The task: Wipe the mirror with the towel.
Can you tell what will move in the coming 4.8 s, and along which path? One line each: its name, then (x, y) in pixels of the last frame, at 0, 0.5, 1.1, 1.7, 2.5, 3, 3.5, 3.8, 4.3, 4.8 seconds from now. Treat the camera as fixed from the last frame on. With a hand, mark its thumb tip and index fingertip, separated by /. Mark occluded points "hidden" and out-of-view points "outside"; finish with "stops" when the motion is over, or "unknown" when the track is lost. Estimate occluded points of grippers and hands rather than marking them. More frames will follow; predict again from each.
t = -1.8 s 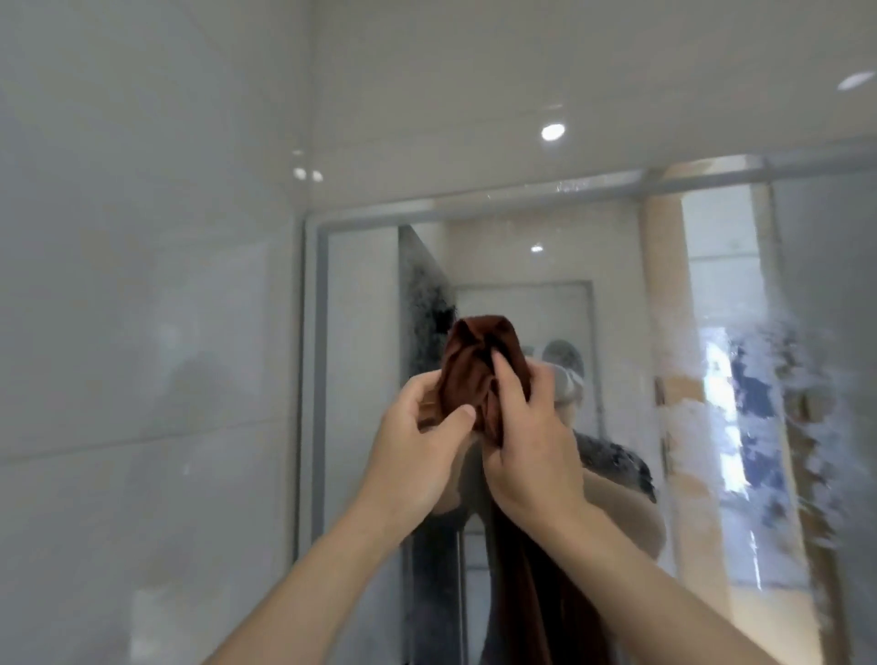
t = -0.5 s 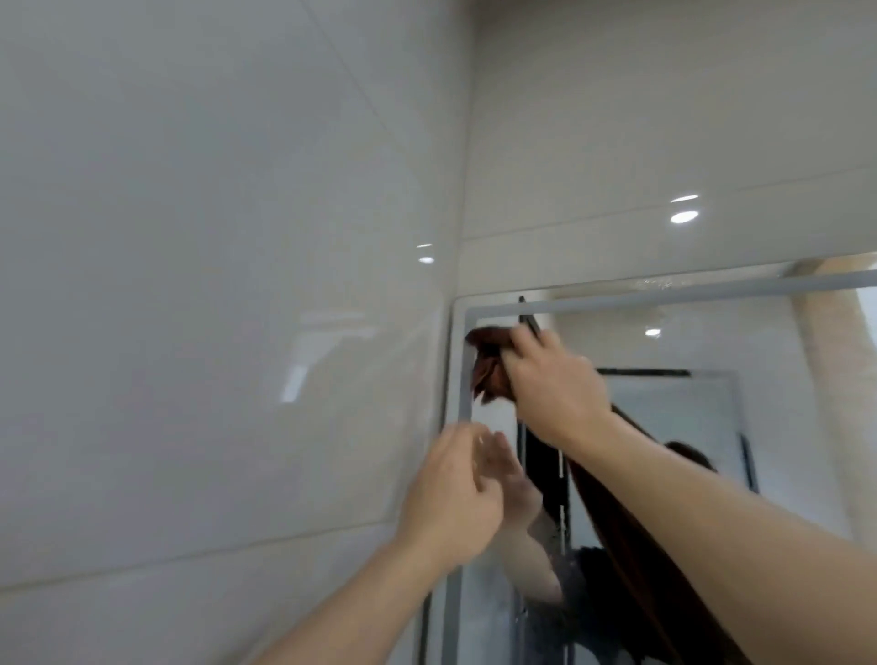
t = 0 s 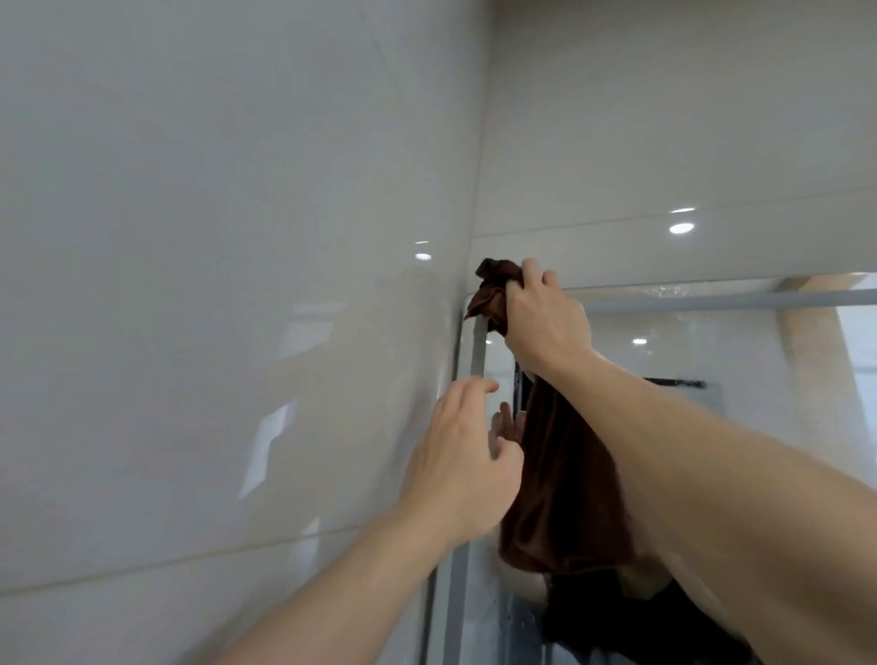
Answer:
brown towel: (555, 432) (639, 461) outside outside outside outside outside outside outside outside
left hand: (505, 430)/(501, 373) (575, 435)/(570, 370) (724, 466)/(722, 350) (827, 478)/(772, 349) outside outside outside outside outside outside
right hand: (523, 317)/(522, 302) (623, 347)/(617, 330) (838, 368)/(846, 326) outside outside outside outside outside outside outside

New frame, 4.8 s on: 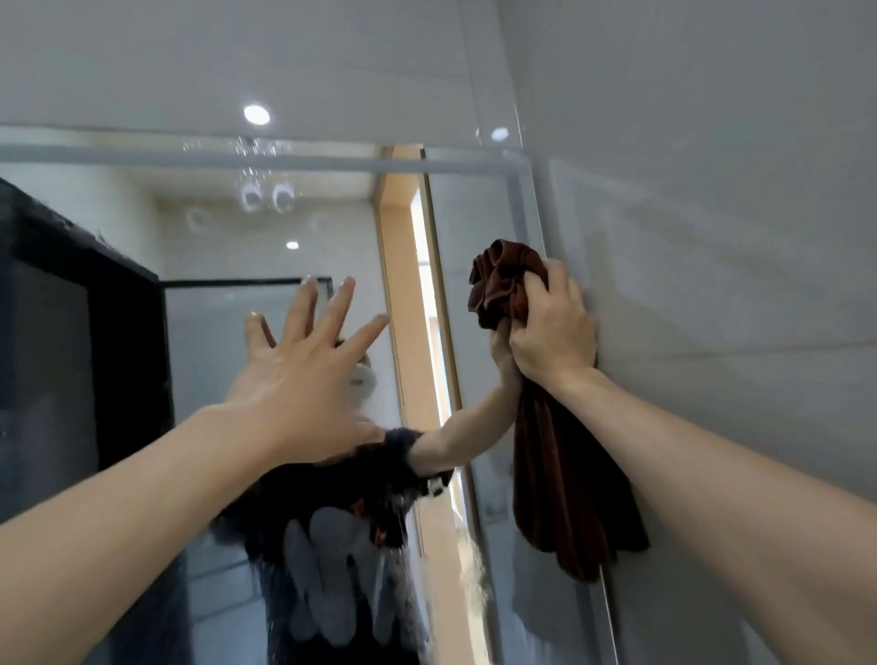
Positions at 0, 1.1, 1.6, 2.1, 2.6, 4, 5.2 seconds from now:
brown towel: (555, 425) (374, 524) (222, 591) outside outside outside outside
left hand: (391, 424)/(385, 302) (150, 488)/(158, 350) outside outside outside outside outside
right hand: (521, 312)/(522, 286) (332, 380)/(341, 340) (186, 436)/(196, 391) outside outside outside outside

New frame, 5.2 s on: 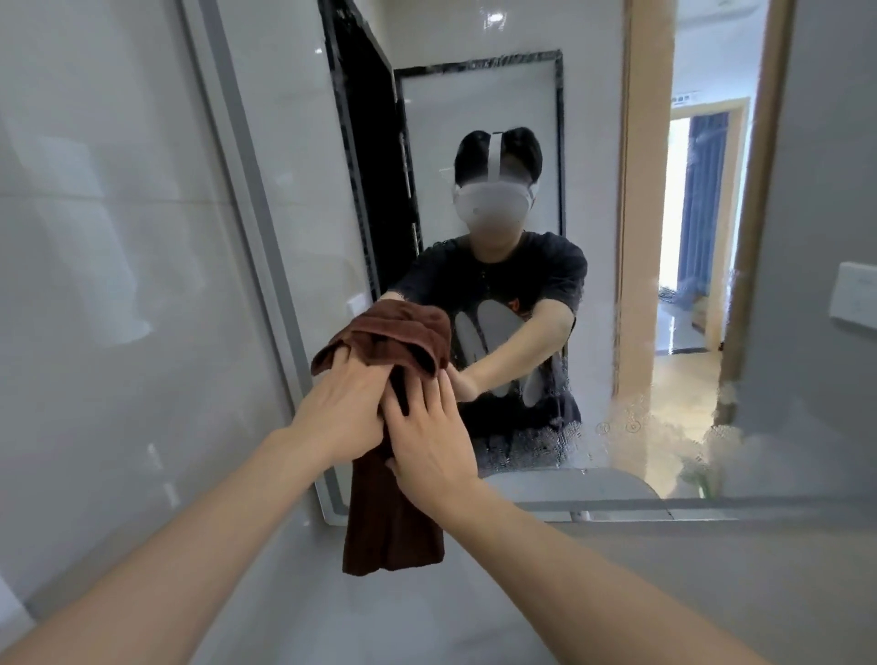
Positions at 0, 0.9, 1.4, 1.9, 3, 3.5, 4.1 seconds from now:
brown towel: (384, 418) (649, 385) (800, 389) outside (844, 494) (628, 479) (537, 475)
left hand: (381, 402)/(403, 333) (643, 426)/(649, 324) (798, 423)/(805, 325) outside (644, 439)/(670, 330) (633, 409)/(678, 331) (397, 446)/(402, 363)
right hand: (393, 452)/(390, 366) (681, 437)/(661, 325) (817, 440)/(813, 328) outside (861, 552)/(845, 543) (619, 486)/(620, 457) (531, 507)/(525, 459)

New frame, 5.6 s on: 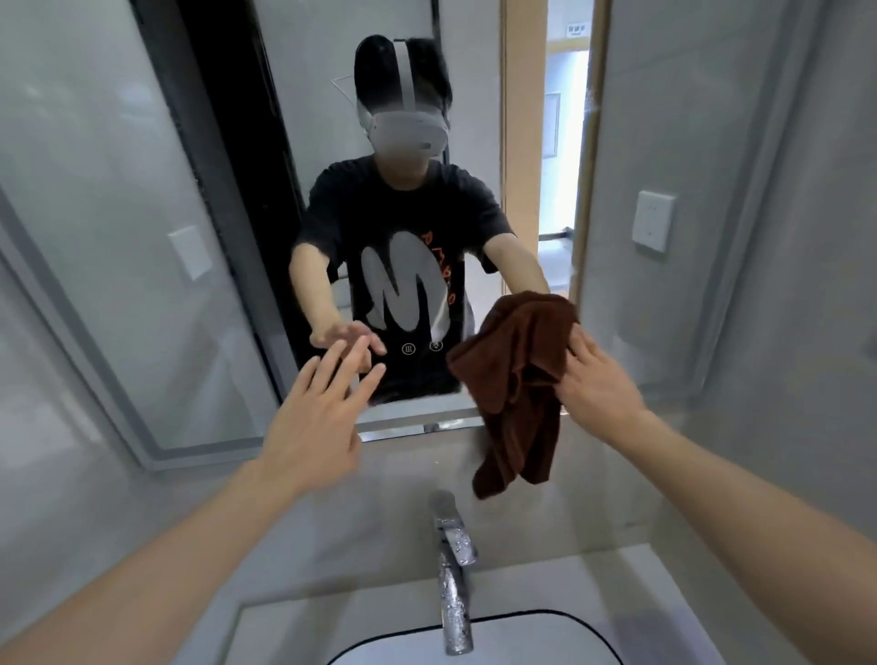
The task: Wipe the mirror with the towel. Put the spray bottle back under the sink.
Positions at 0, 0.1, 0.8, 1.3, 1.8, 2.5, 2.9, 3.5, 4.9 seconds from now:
brown towel: (521, 377) (559, 374) (524, 382) (296, 414) (339, 568) outside outside outside outside
left hand: (347, 439)/(371, 367) (339, 447)/(358, 376) (308, 506)/(314, 429) (237, 561)/(196, 466) (347, 596)/(347, 554) (610, 656)/(611, 639) (595, 646)/(571, 606) outside (771, 512)/(827, 482)
right hand: (561, 371)/(549, 343) (599, 371)/(586, 335) (522, 373)/(520, 342) (316, 436)/(306, 384) (355, 574)/(355, 506) outside/(641, 631) (638, 633)/(628, 608) outside (858, 566)/(818, 564)

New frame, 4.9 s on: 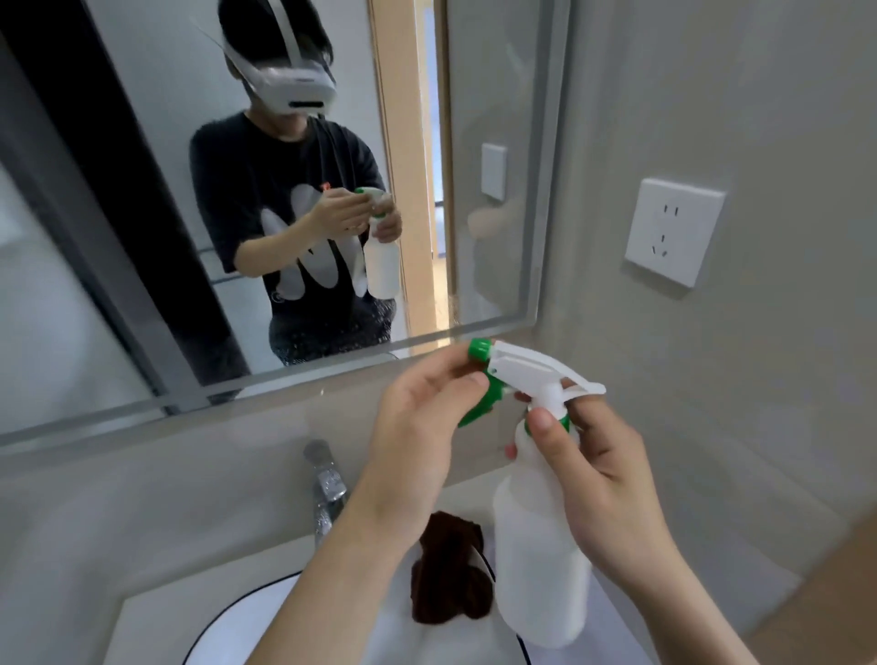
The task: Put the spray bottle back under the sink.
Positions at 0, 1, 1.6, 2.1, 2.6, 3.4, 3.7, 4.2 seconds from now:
white spray bottle with green nozzle: (539, 514) (411, 622) (405, 647) (418, 642) (446, 663) outside outside outside
left hand: (484, 380)/(519, 352) (380, 398)/(407, 418) (371, 408)/(390, 430) (364, 408)/(382, 426) (372, 415)/(386, 440) (316, 497)/(343, 511) (333, 655)/(384, 663) outside
right hand: (538, 409)/(523, 415) (422, 454)/(402, 478) (408, 467)/(397, 499) (412, 464)/(395, 493) (422, 471)/(406, 510) (369, 556)/(360, 602) outside outside

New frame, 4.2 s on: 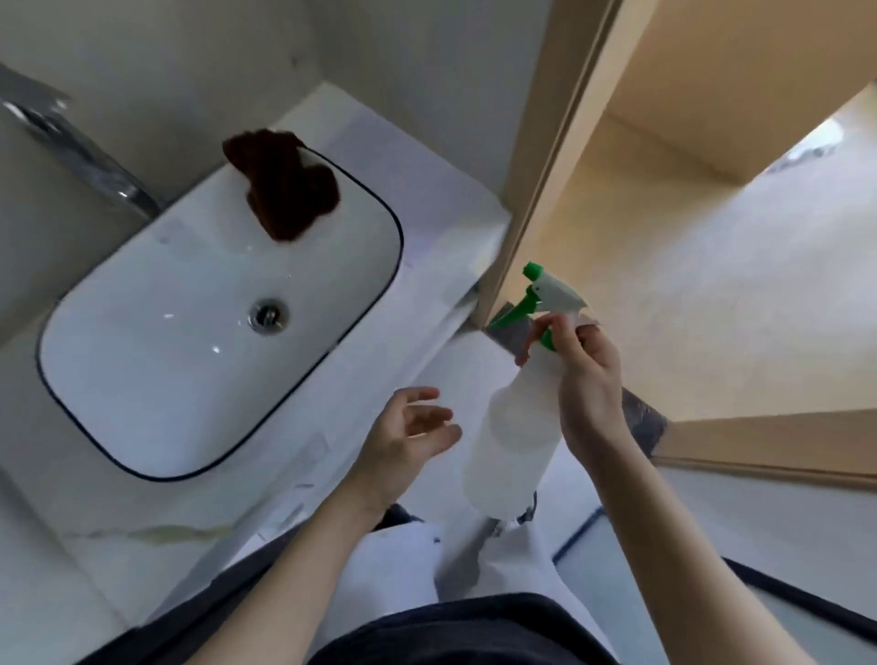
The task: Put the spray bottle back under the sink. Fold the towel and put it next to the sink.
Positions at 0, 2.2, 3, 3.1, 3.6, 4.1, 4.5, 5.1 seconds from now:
white spray bottle with green nozzle: (525, 411) (386, 343) hidden hidden hidden hidden hidden hidden
left hand: (459, 431)/(445, 396) (389, 363)/(380, 353) (461, 361)/(477, 348) (434, 332)/(453, 317) (116, 357)/(118, 315) (117, 233)/(126, 202) (251, 188)/(255, 177) (264, 166)/(262, 174)
right hand: (560, 312)/(534, 329) (392, 352)/(396, 327) (562, 343)/(549, 333) (572, 307)/(558, 299) (357, 227)/(323, 226) (271, 130)/(241, 125) (294, 129)/(270, 128) (279, 144)/(256, 132)

